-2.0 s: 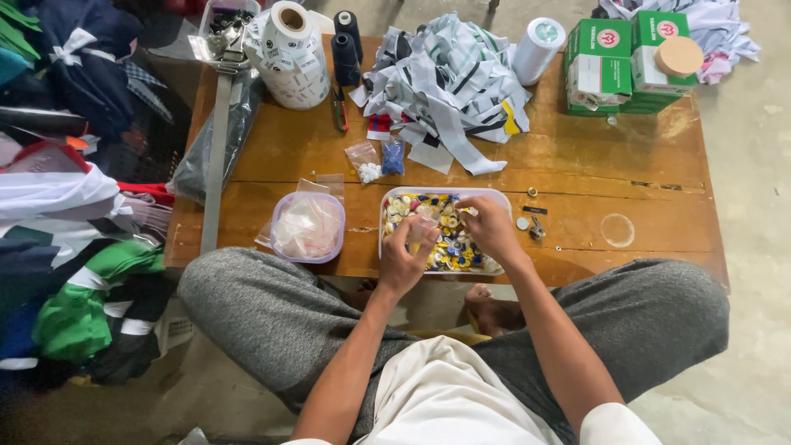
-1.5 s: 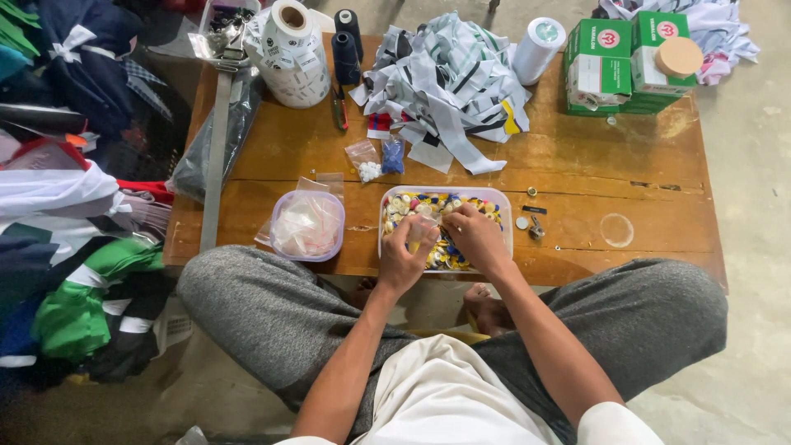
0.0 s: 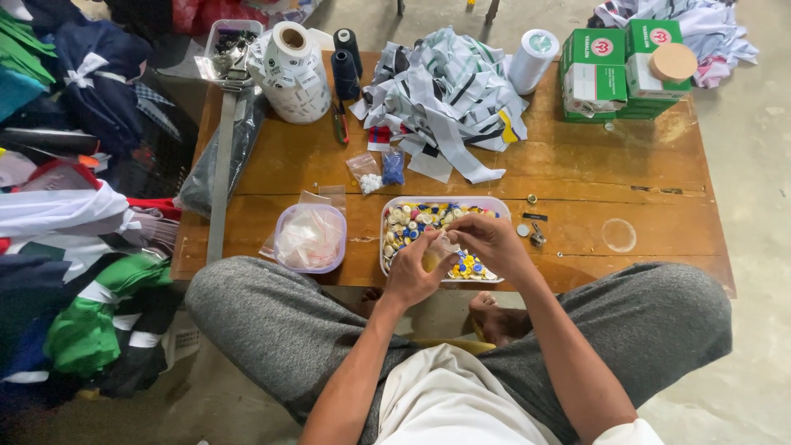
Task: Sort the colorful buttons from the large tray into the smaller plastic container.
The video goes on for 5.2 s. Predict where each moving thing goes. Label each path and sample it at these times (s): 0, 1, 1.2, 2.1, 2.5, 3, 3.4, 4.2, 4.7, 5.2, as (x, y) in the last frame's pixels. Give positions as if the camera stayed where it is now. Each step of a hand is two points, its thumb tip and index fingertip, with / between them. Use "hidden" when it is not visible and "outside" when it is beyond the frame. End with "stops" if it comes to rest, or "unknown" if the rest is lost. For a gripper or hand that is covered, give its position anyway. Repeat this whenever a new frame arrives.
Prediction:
small clear plastic bag of yellow buttons: (440, 248) (442, 240) (438, 239) (423, 235) (421, 235) (421, 240) (422, 241) (433, 247) stops
left hand: (457, 259)/(445, 239) (449, 259)/(435, 234) (445, 254)/(435, 235) (442, 243)/(424, 226) (435, 236)/(428, 228) (442, 236)/(435, 232) (432, 232)/(435, 228) (451, 249)/(449, 243) (451, 247)/(446, 239) (452, 250)/(448, 251)
right hand: (452, 234)/(445, 226) (458, 259)/(455, 235) (460, 246)/(455, 234) (468, 232)/(457, 210) (468, 223)/(456, 206) (461, 225)/(452, 220) (469, 225)/(459, 216) (451, 240)/(443, 229) (458, 247)/(441, 238) (452, 259)/(447, 254)

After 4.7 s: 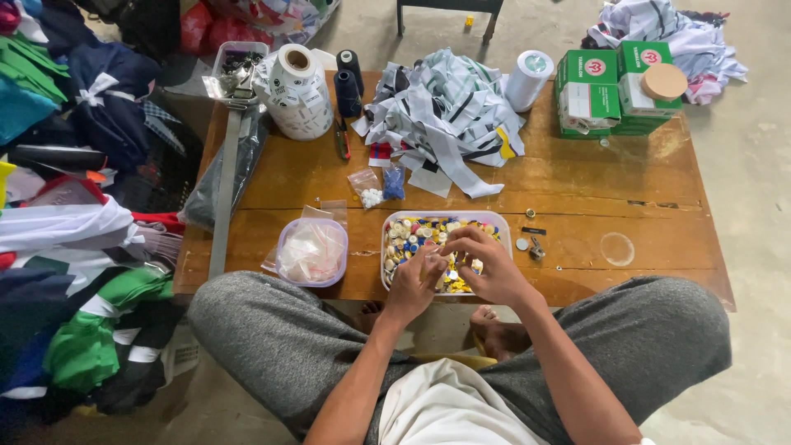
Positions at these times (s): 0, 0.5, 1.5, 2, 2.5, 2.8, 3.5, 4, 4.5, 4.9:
small clear plastic bag of yellow buttons: (434, 263) (437, 265) (447, 259) (444, 261) (450, 260) (449, 259) (437, 258) (432, 255) (406, 251) (403, 248)
left hand: (451, 262)/(446, 254) (452, 265)/(449, 265) (455, 276)/(448, 272) (458, 275)/(447, 271) (459, 277)/(457, 262) (461, 275)/(456, 265) (461, 275)/(441, 247) (452, 261)/(435, 236) (419, 249)/(413, 225) (413, 250)/(402, 222)
right hand: (457, 262)/(441, 254) (452, 274)/(447, 268) (464, 257)/(456, 251) (460, 259)/(452, 253) (466, 252)/(458, 247) (466, 253)/(457, 248) (457, 259)/(448, 250) (454, 246)/(445, 237) (460, 265)/(455, 260) (460, 267)/(452, 259)

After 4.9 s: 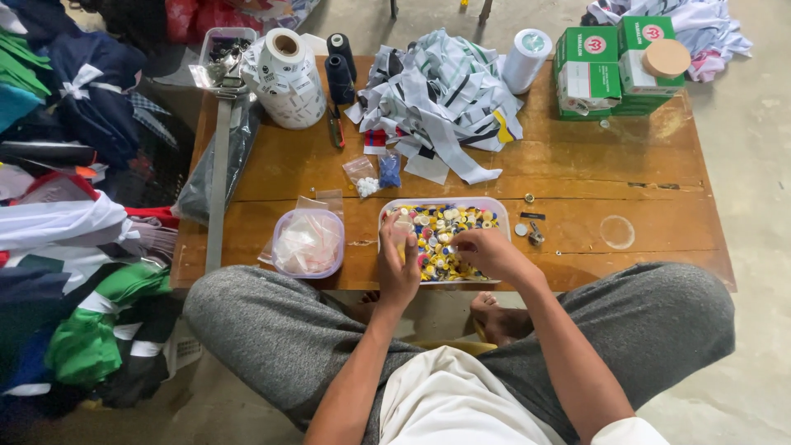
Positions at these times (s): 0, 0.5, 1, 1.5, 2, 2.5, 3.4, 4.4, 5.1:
small clear plastic bag of yellow buttons: (402, 237) (411, 236) (422, 245) (425, 246) (439, 253) (429, 250) stops
left hand: (412, 238)/(400, 211) (420, 240)/(417, 220) (444, 249)/(423, 228) (443, 247)/(435, 234) (460, 265)/(446, 241) (448, 250)/(437, 235) stops
right hand: (460, 254)/(452, 246) (473, 235)/(459, 228) (460, 241)/(456, 229) (464, 237)/(457, 229) (451, 246)/(442, 236) (449, 269)/(449, 234) (469, 232)/(450, 224) (461, 226)/(451, 218) (462, 239)/(457, 230)

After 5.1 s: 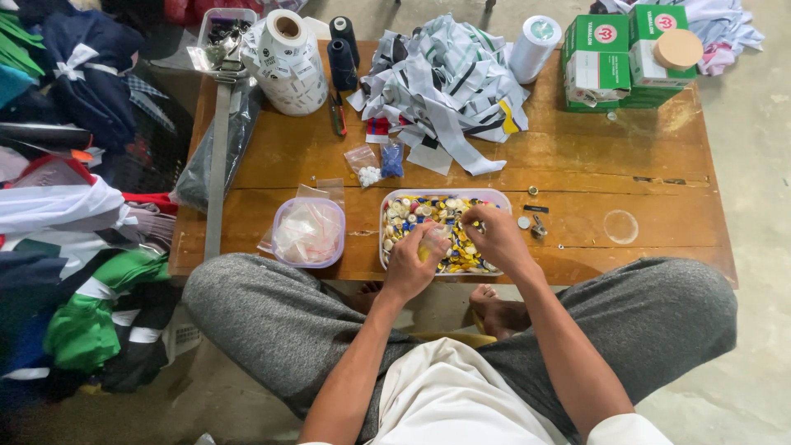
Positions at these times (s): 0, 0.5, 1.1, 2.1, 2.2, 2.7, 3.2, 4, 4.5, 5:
small clear plastic bag of yellow buttons: (433, 242) (441, 246) (440, 246) (442, 240) stops
left hand: (452, 244)/(443, 231) (459, 255)/(449, 234) (458, 254)/(450, 233) (457, 261)/(444, 245) (456, 260)/(445, 244) (457, 261)/(449, 241) (458, 262)/(447, 246) (458, 262)/(449, 245) (459, 256)/(452, 244) (457, 250)/(452, 249)
right hand: (465, 230)/(460, 221) (453, 232)/(451, 223) (452, 235)/(445, 227) (456, 231)/(448, 223) stops

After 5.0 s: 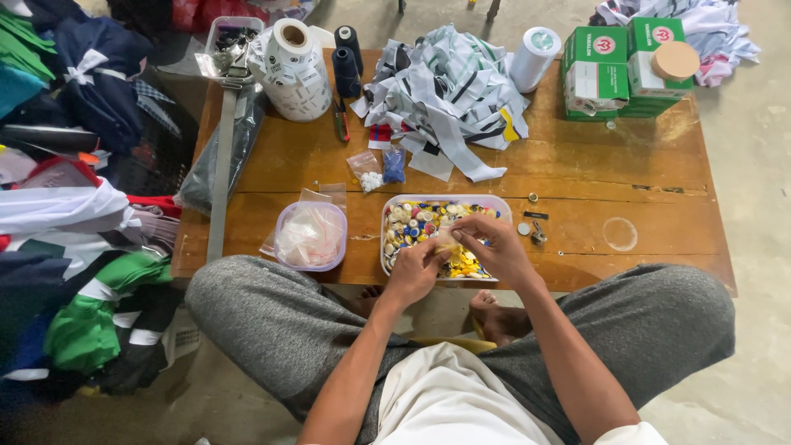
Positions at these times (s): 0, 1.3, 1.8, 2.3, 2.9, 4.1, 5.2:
small clear plastic bag of yellow buttons: (445, 246) (430, 242) (415, 236) (414, 239) (417, 238) (419, 240) (435, 247)
left hand: (456, 254)/(451, 253) (455, 253)/(433, 223) (436, 238)/(416, 217) (432, 238)/(414, 212) (435, 240)/(415, 212) (439, 240)/(418, 214) (455, 255)/(438, 229)
right hand: (454, 233)/(447, 225) (452, 247)/(442, 239) (467, 256)/(464, 242) (455, 243)/(450, 227) (468, 245)/(453, 219) (473, 236)/(455, 214) (454, 237)/(458, 213)

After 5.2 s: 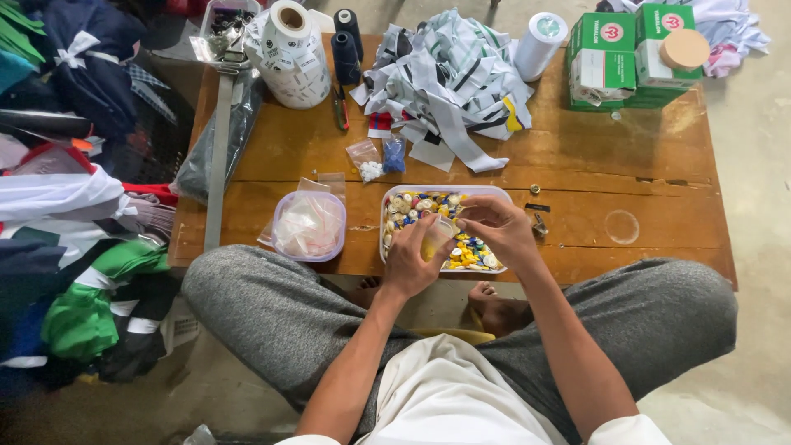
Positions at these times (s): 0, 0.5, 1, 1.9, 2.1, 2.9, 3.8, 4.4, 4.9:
small clear plastic bag of yellow buttons: (438, 236) (420, 226) (424, 226) (421, 228) (421, 229) (422, 230) (422, 227) (427, 232) (437, 241)
left hand: (458, 245)/(440, 218) (438, 228)/(423, 207) (443, 230)/(423, 207) (439, 229)/(422, 208) (439, 230)/(421, 209) (439, 230)/(422, 210) (438, 229)/(423, 210) (448, 235)/(433, 211) (458, 248)/(447, 221)
right hand: (457, 226)/(462, 203) (461, 224)/(456, 212) (434, 251)/(441, 239) (456, 234)/(454, 218) (459, 228)/(454, 215) (469, 222)/(459, 208) (463, 230)/(459, 223) (457, 219)/(457, 208) (451, 230)/(445, 221)

